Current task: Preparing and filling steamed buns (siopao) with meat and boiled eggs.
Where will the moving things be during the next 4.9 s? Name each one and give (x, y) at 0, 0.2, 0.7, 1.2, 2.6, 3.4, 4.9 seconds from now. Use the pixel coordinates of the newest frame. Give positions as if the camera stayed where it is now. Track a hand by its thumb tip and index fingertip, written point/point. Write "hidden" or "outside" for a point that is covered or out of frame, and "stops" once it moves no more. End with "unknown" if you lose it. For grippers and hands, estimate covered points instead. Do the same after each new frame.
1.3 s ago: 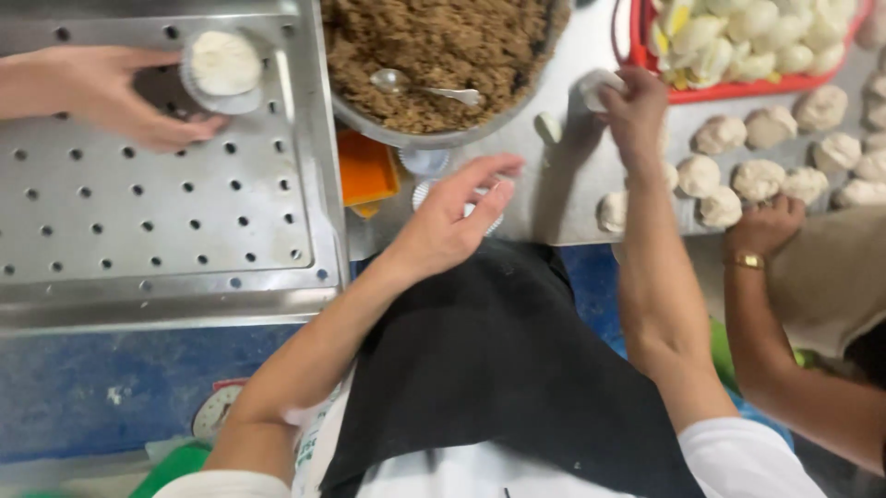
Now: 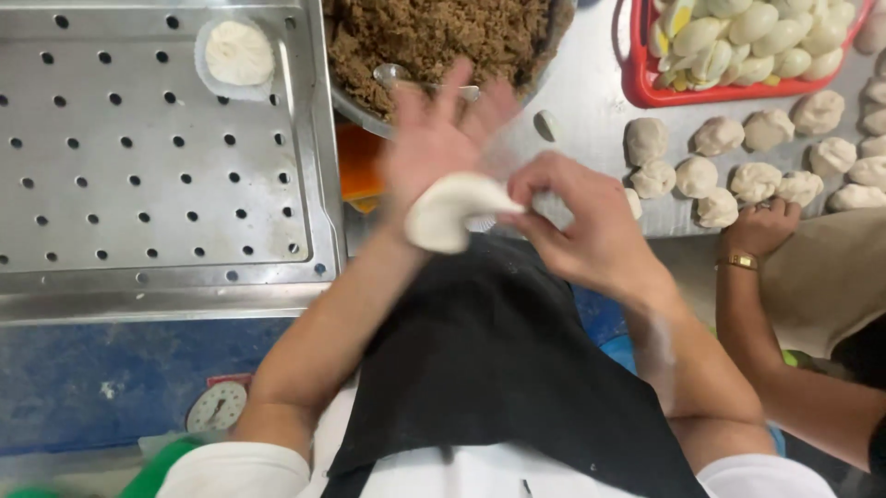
white dough wrapper: (457, 210) (483, 241) (458, 207) (416, 174) (397, 115) (431, 93) (428, 105)
metal spoon: (419, 84) (419, 84) (409, 80) (470, 75) (465, 76) (452, 91) (465, 90)
left hand: (418, 99)/(492, 80) (486, 229)/(493, 223) (455, 195)/(465, 208) (402, 160)/(418, 155) (378, 102)/(387, 84) (406, 78)/(428, 66) (434, 96)/(430, 73)
right hand: (510, 206)/(516, 183) (505, 187)/(504, 170) (419, 84)/(445, 75) (497, 94)/(487, 83) (497, 97)/(485, 86) (482, 135)/(469, 101) (509, 132)/(495, 105)

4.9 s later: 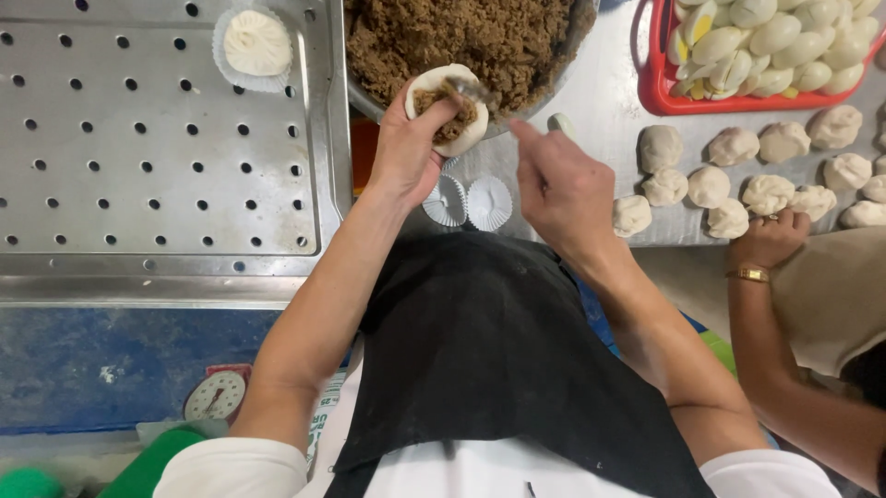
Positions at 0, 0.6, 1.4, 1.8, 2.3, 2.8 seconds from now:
white dough wrapper: (447, 109) (448, 110) (435, 114) (415, 110) (458, 128) (496, 139)
metal spoon: (490, 105) (517, 88) (496, 106) (511, 114) (511, 114) hidden
boiled egg wedge: (561, 126) (561, 126) (561, 126) (561, 126) (593, 124) (515, 145)
left hand: (453, 101)/(451, 77) (444, 105)/(448, 78) (449, 108)/(442, 84) (420, 121)/(417, 84) (459, 133)/(460, 96) (499, 144)/(506, 113)
right hand: (529, 143)/(517, 116) (544, 116)/(533, 95) (512, 108)/(500, 98) (597, 83)/(598, 64) (588, 124)/(581, 115) (522, 151)/(530, 136)

